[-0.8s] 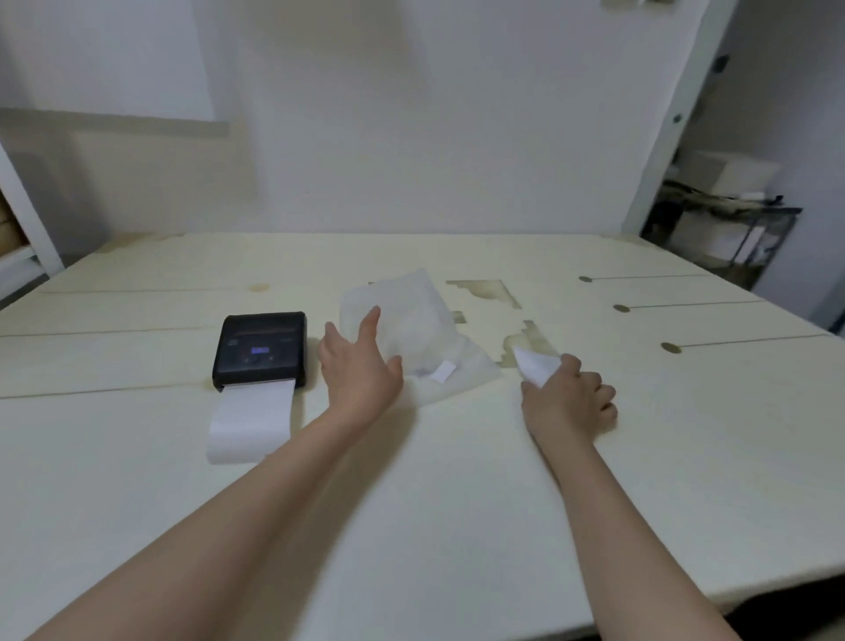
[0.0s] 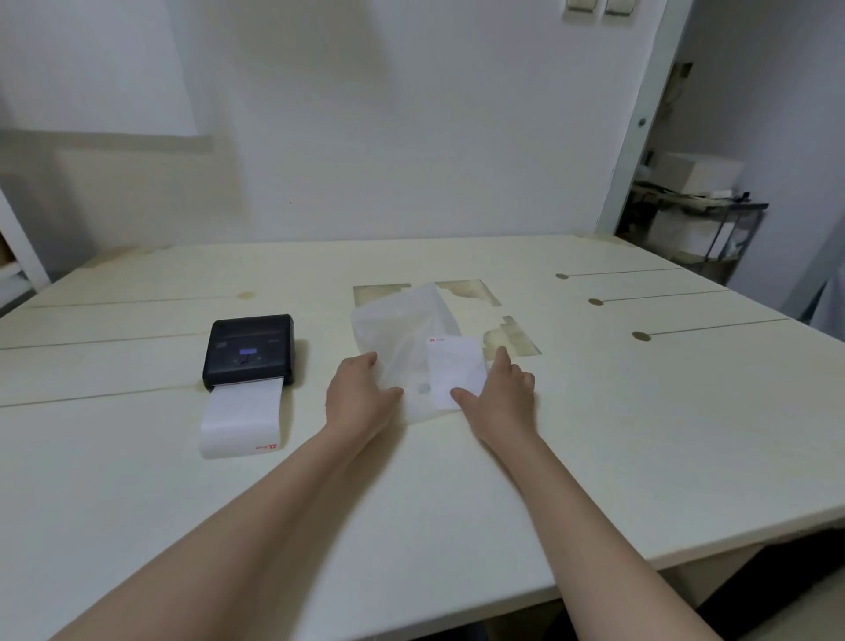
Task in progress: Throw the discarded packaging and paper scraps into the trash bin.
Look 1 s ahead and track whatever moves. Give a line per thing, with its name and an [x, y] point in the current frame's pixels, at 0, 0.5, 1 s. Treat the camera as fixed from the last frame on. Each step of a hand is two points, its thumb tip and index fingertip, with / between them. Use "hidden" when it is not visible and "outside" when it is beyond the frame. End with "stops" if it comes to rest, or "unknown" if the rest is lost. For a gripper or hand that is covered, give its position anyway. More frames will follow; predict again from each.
translucent white plastic packaging bag: [403, 344] [532, 377] outside
white label paper scrap: [456, 370] [591, 396] outside
left hand: [394, 390]/[381, 383] [511, 374]/[508, 323] outside/[816, 617]
right hand: [455, 387]/[501, 351] [588, 418]/[600, 410] [816, 614]/[836, 607]

